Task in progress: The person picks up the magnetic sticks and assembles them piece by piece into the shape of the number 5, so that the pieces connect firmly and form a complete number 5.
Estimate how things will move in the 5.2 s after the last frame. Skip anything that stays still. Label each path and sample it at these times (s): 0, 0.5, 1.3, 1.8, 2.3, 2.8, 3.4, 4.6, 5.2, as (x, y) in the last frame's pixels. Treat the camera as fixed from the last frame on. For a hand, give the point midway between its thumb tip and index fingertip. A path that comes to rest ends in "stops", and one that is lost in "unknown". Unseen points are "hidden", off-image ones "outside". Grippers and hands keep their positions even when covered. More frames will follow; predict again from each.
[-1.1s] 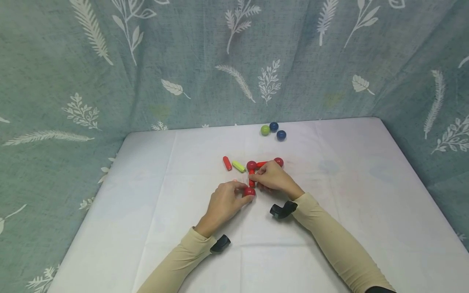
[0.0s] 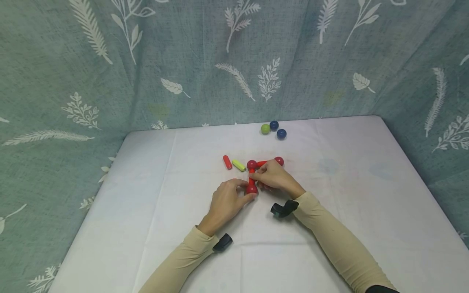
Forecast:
yellow-green magnetic stick: (238, 165) (238, 165) (238, 165) (238, 165) (238, 165) (238, 165) (237, 165) (253, 156) (267, 164)
right hand: (245, 180) (245, 179) (247, 174) (245, 151) (232, 154) (230, 162) (230, 167) (245, 158) (258, 166)

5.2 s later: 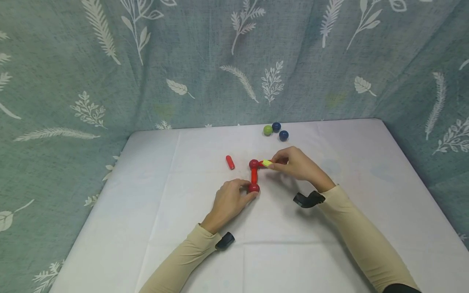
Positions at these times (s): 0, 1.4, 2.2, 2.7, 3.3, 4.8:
yellow-green magnetic stick: (270, 164) (272, 185) (267, 188) stops
right hand: (261, 166) (263, 187) (259, 189) (260, 191) (258, 191) (284, 134)

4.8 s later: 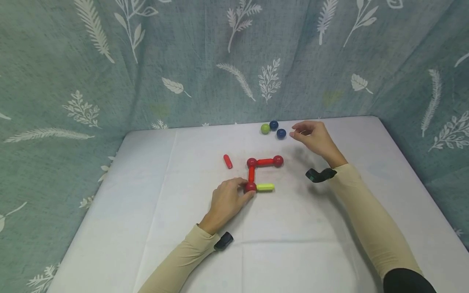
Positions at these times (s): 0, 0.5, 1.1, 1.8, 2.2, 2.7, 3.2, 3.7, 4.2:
blue magnetic ball: (281, 133) (281, 133) (281, 133) (282, 133) (282, 134) (283, 136) (284, 148) (284, 165) (283, 176)
right hand: (282, 132) (280, 129) (275, 133) (274, 133) (275, 134) (276, 135) (276, 148) (276, 165) (275, 177)

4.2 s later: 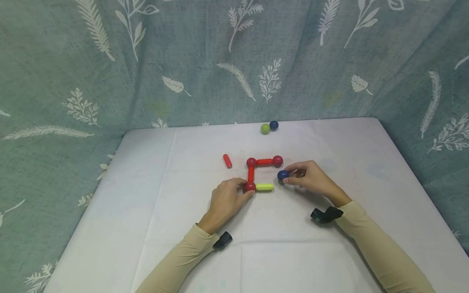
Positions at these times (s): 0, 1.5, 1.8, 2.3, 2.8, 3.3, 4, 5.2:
blue magnetic ball: (283, 176) (279, 185) stops
left hand: (242, 188) (242, 187) (242, 186) (242, 187) (242, 185) (220, 168) (223, 176) (225, 183)
right hand: (275, 177) (271, 186) stops

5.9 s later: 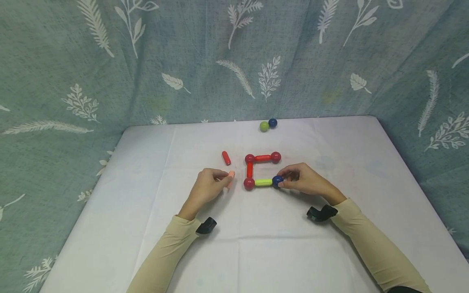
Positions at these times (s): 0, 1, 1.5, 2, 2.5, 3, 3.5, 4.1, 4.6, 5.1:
peach magnetic stick: (230, 178) (255, 191) (266, 193) (274, 195) (276, 195) stops
left hand: (223, 176) (247, 188) (258, 192) (265, 194) (268, 194) (270, 195) (272, 195) (238, 171) (239, 180) (242, 183)
right hand: (270, 182) (270, 181) (270, 180) (270, 180) (270, 180) (270, 180) (270, 180) (270, 181) (270, 181) (273, 171)

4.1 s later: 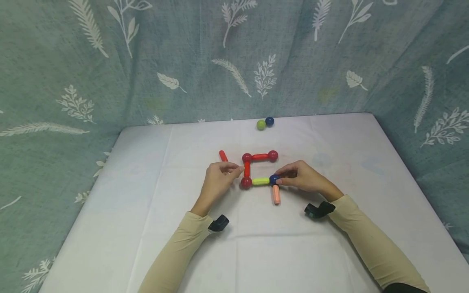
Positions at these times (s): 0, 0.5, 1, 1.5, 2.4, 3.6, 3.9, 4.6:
blue magnetic ball: (270, 121) (270, 121) (270, 121) (270, 121) (270, 121) (268, 125) (270, 123) (280, 134)
green magnetic ball: (261, 125) (261, 125) (261, 125) (261, 125) (261, 125) (251, 130) (248, 133) (247, 140)
left hand: (235, 170) (236, 179) stops
right hand: (267, 179) (267, 179) (270, 169) (274, 125) (264, 123) (263, 125) (264, 124) (273, 134)

